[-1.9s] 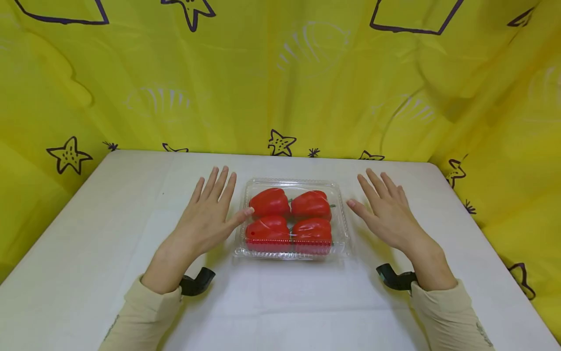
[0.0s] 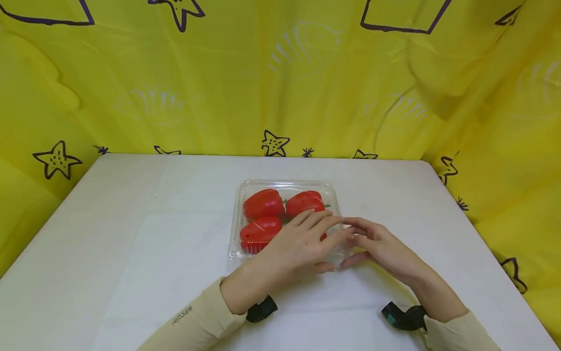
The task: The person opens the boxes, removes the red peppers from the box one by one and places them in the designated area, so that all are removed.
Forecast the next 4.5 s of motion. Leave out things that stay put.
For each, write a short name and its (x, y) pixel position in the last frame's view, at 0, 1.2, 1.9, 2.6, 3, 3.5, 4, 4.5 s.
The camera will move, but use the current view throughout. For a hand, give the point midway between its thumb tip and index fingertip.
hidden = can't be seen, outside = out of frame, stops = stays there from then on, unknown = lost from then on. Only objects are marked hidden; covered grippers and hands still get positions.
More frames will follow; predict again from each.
left hand: (347, 251) (346, 248) (345, 246) (348, 246) (336, 244) (293, 232) (262, 224) (255, 228)

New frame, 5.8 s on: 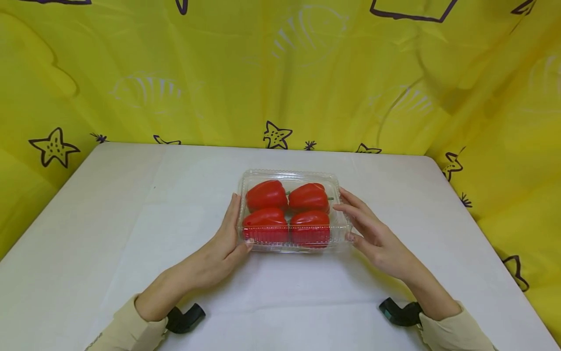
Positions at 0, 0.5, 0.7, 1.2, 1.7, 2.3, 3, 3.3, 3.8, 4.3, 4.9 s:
clear plastic clamshell box: (291, 212) (291, 211) (291, 211) (291, 210) (291, 208) (288, 202) (292, 191) (291, 195) (293, 206) stops
right hand: (345, 223) (345, 223) (344, 223) (347, 218) (353, 201) (356, 172) (356, 163) (350, 166) (344, 173) (341, 176) (341, 184)

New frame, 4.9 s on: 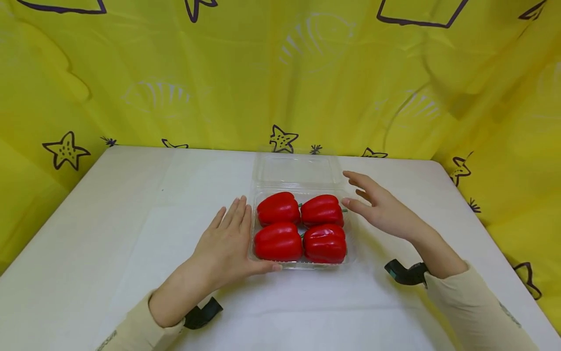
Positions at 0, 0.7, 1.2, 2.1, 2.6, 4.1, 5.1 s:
red bell pepper: (324, 243) (324, 243) (318, 243) (316, 244) (316, 241) (324, 234) (346, 206)
right hand: (347, 187) (334, 215) (320, 238) (315, 244) (318, 242) (331, 231) (349, 205)

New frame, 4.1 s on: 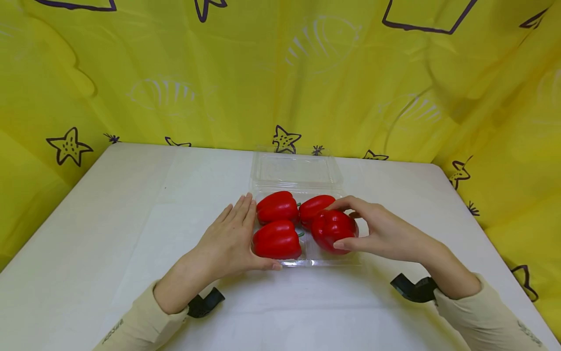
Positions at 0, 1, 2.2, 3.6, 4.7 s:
red bell pepper: (334, 231) (355, 204) (372, 187) stops
right hand: (335, 230) (353, 205) (372, 188) stops

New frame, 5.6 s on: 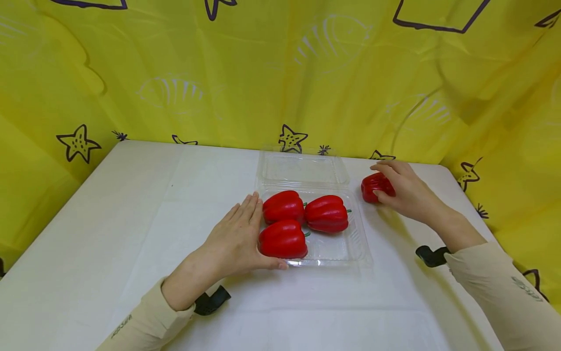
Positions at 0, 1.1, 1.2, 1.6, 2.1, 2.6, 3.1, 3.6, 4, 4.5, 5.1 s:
red bell pepper: (326, 214) (326, 214) (326, 214) (326, 214) (325, 215) (325, 216) (327, 217) (328, 214) (330, 207) (340, 199) (353, 190)
right hand: (378, 183) (346, 194) (342, 197) (333, 211) (328, 218) (326, 216) (325, 218) (328, 213) (332, 207) (342, 198) (357, 188)

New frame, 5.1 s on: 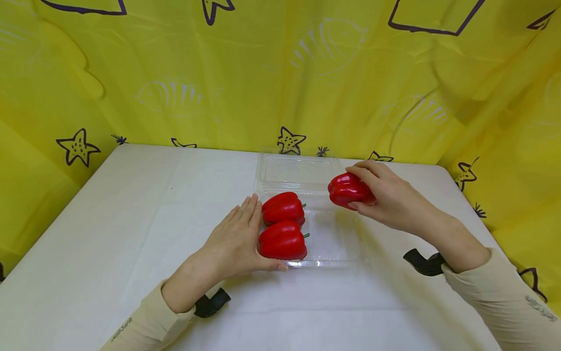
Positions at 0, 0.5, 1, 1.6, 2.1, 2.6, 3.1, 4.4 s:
red bell pepper: (352, 190) (362, 185) (373, 181) (390, 177) (402, 174) (412, 176) (417, 181) (410, 192)
right hand: (355, 188) (366, 184) (376, 182) (395, 176) (407, 175) (419, 176) (424, 178) (412, 187)

